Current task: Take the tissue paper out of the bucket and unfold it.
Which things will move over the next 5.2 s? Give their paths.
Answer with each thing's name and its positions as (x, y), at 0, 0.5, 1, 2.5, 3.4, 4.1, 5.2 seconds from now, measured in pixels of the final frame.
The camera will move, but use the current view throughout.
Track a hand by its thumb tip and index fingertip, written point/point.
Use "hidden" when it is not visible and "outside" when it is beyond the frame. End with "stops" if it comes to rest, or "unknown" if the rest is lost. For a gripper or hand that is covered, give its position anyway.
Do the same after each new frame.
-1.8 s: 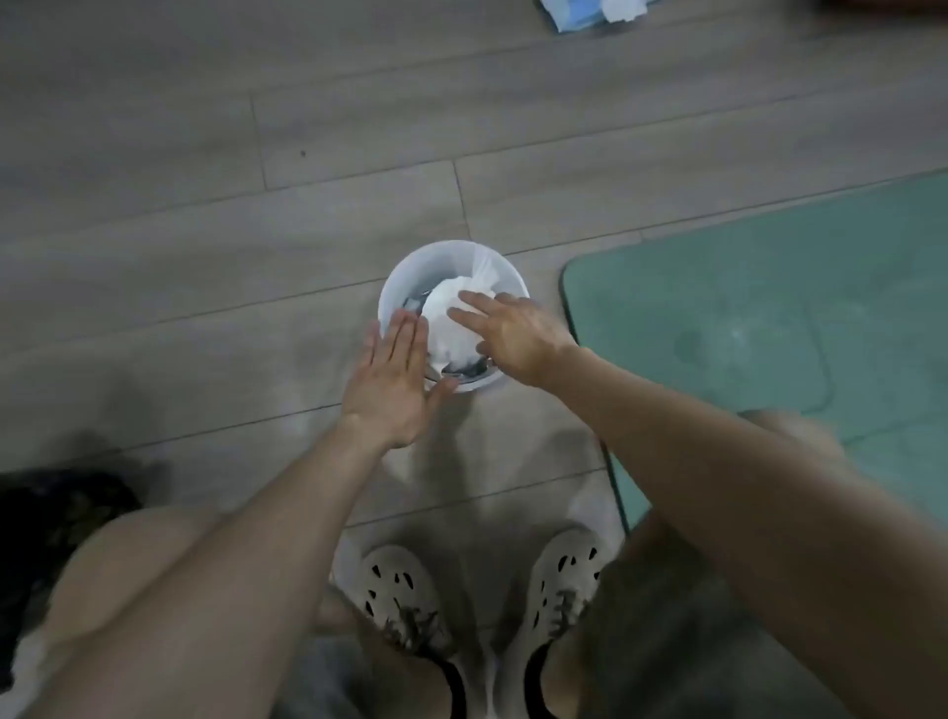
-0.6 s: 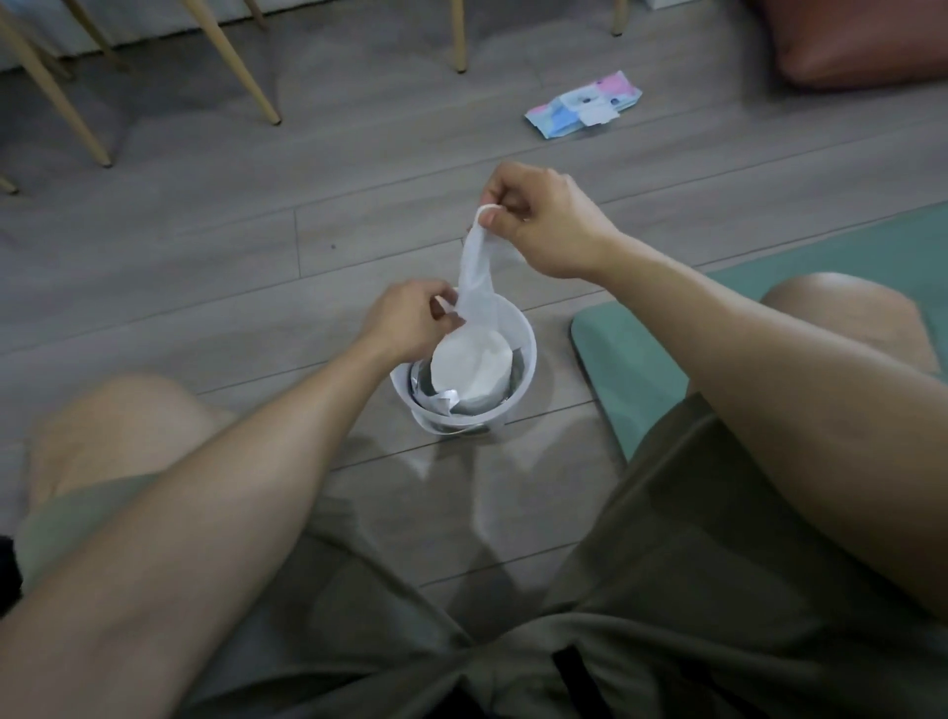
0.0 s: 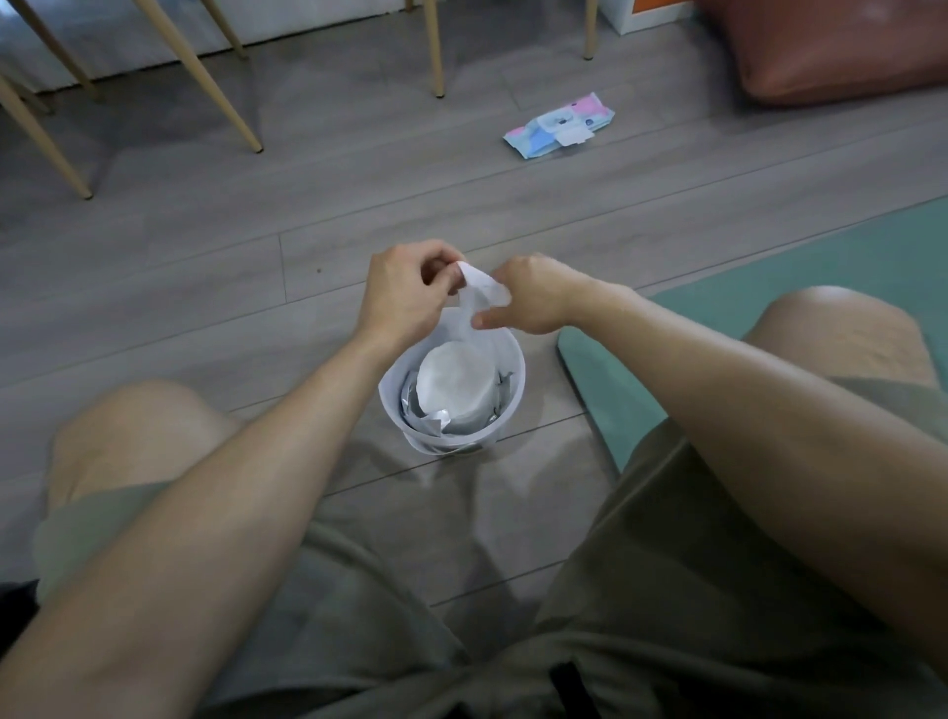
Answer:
white tissue sheet: (477, 292) (534, 265) (533, 384) (539, 373) (545, 265) (440, 282) (429, 297)
left hand: (451, 272)/(465, 275) (484, 359)/(474, 326) (506, 386)/(500, 390) (488, 371)/(494, 378) (551, 286)/(533, 234) (327, 278)/(311, 267) (304, 274)/(249, 243)
right hand: (473, 317)/(500, 305) (545, 246)/(536, 264) (548, 400)/(573, 393) (587, 373)/(596, 385) (584, 275)/(573, 272) (555, 267)/(554, 274) (584, 280)/(574, 271)

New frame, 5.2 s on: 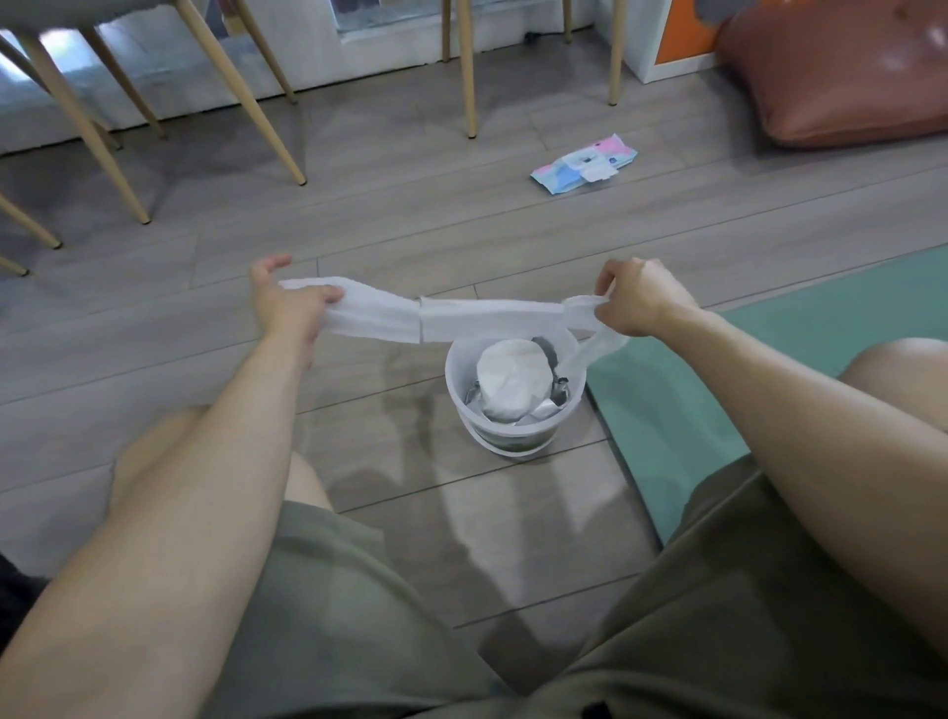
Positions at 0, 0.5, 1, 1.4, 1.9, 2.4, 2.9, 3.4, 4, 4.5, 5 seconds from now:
white tissue sheet: (459, 319) (467, 355) (483, 322) (450, 324) (467, 332) (514, 315) (673, 46) hidden hidden hidden hidden
left hand: (345, 293)/(297, 263) (454, 296)/(439, 286) (475, 303)/(477, 304) (430, 319)/(409, 305) (418, 328)/(398, 304) (452, 290)/(456, 251) outside unknown
right hand: (611, 306)/(600, 297) (527, 328)/(505, 320) (506, 273)/(518, 274) (534, 336)/(546, 325) (553, 340)/(557, 331) (574, 332)/(605, 324) (904, 61)/(871, 84) unknown

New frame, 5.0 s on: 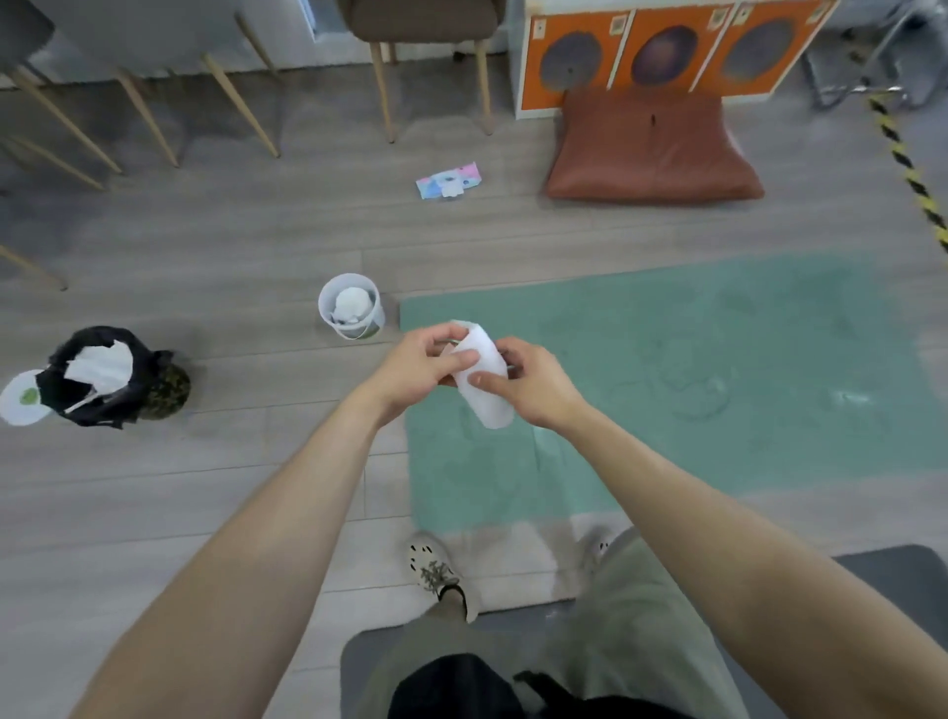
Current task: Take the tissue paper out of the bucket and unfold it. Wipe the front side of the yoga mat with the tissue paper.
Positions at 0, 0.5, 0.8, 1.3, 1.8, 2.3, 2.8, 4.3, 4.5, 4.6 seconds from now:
white tissue sheet: (483, 375) (541, 426) (537, 473) (542, 485) (448, 420) (430, 422) (449, 419) (431, 475) (422, 418) (417, 464)
left hand: (473, 357)/(474, 348) (520, 426)/(509, 426) (514, 477)/(503, 476) (513, 517)/(516, 526) (500, 467)/(449, 484) (507, 474)/(453, 490) (509, 475)/(453, 487) (501, 489)/(440, 491) stops
right hand: (469, 380)/(481, 362) (533, 429)/(534, 409) (531, 465)/(532, 455) (541, 478)/(535, 474) (461, 415)/(455, 412) (437, 424)/(431, 419) (451, 412)/(443, 410) (442, 477)/(425, 476) (426, 432)/(414, 422) (430, 471)/(414, 468)

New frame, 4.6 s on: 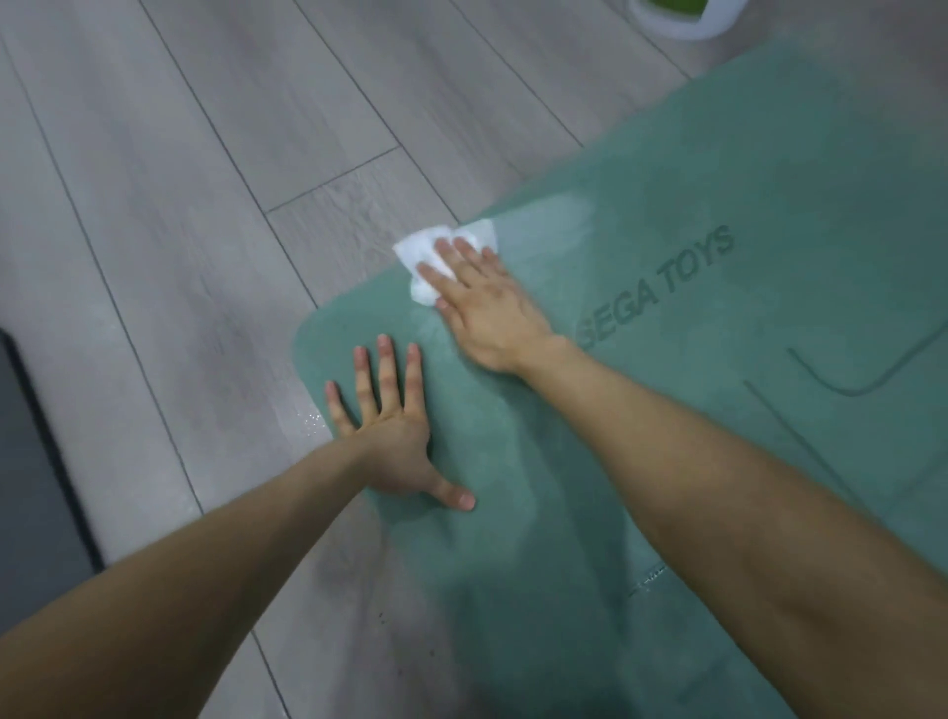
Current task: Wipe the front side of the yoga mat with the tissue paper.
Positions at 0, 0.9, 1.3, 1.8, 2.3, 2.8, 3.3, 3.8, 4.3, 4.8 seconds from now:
white tissue sheet: (444, 259) (416, 300) (465, 392) (513, 384) (642, 313) (673, 373) (504, 497) (464, 419) (400, 319) (369, 394)
left hand: (488, 509)/(408, 343) (490, 508)/(405, 346) (487, 508)/(413, 343) (490, 512)/(415, 342) (492, 514)/(417, 339) (485, 503)/(425, 389) (427, 447)/(405, 394) (461, 472)/(459, 431) (441, 371)/(428, 320) (411, 462)/(393, 395)
right hand: (443, 298)/(430, 261) (414, 350)/(400, 315) (451, 469)/(437, 401) (523, 434)/(503, 378) (614, 351)/(626, 300) (617, 412)/(639, 356) (508, 575)/(489, 501) (545, 460)/(563, 389) (528, 486)/(555, 409) (515, 494)/(525, 424)

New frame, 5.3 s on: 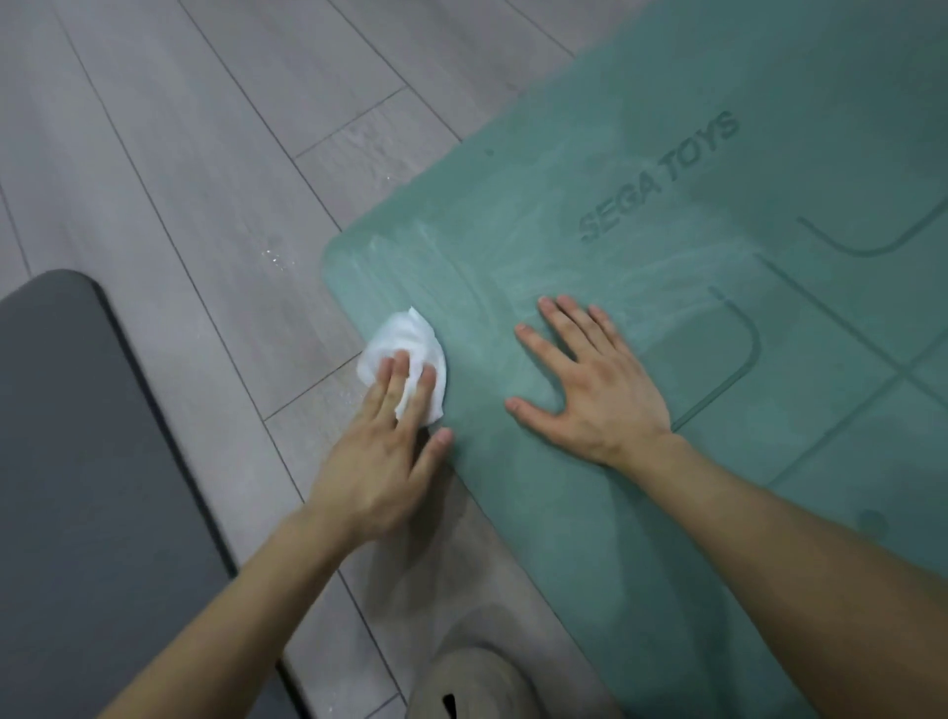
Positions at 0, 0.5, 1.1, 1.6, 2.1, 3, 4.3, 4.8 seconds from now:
white tissue sheet: (404, 362) (436, 386) (415, 324) (566, 522) (591, 516) (509, 335) (547, 389) (714, 232)
left hand: (446, 429)/(427, 362) (457, 450)/(458, 385) (456, 377)/(431, 328) (570, 600)/(583, 515) (562, 586)/(595, 520) (395, 347)/(406, 312) (486, 405)/(491, 364) (488, 406)/(492, 363)
right hand: (513, 395)/(529, 319) (532, 374)/(533, 318) (549, 362)/(534, 327) (608, 398)/(601, 341) (627, 397)/(598, 348) (488, 399)/(475, 348) (548, 474)/(528, 409) (685, 285)/(696, 238)

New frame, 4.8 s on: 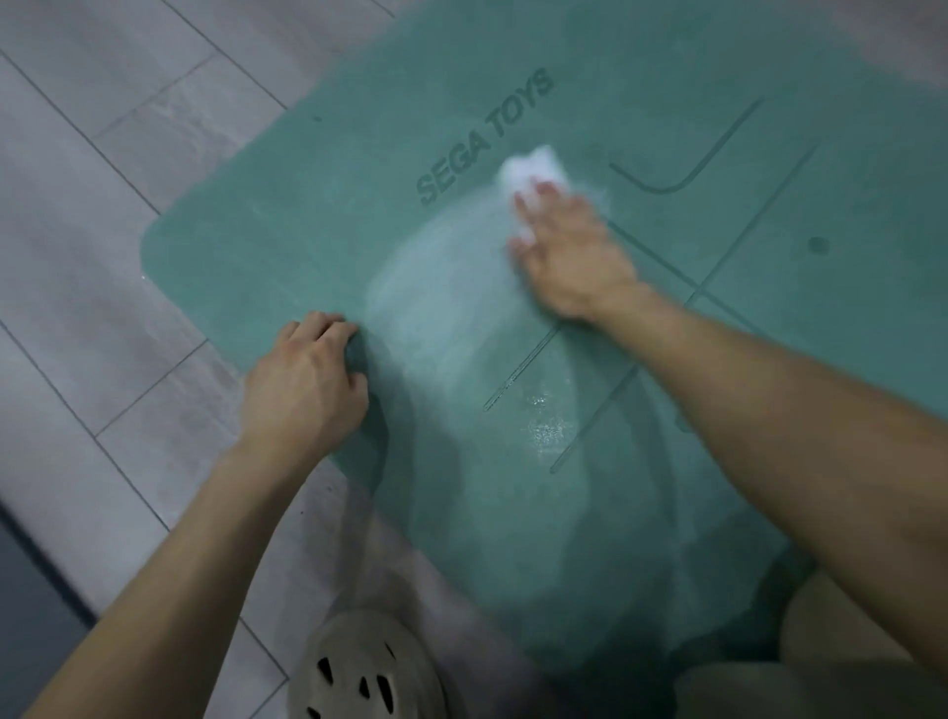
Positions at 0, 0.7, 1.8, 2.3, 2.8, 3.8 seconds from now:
white tissue sheet: (533, 181) (478, 340) (505, 382) (521, 386) (507, 437) (563, 544)
left hand: (346, 377)/(348, 334) (449, 436)/(422, 356) (441, 483)/(431, 362) (447, 490)/(427, 357) (449, 497)/(433, 448) (464, 581)/(423, 500)
right hand: (514, 232)/(524, 189) (448, 417)/(456, 351) (504, 464)/(480, 410) (523, 461)/(501, 406) (522, 534)/(491, 469) (596, 627)/(556, 567)

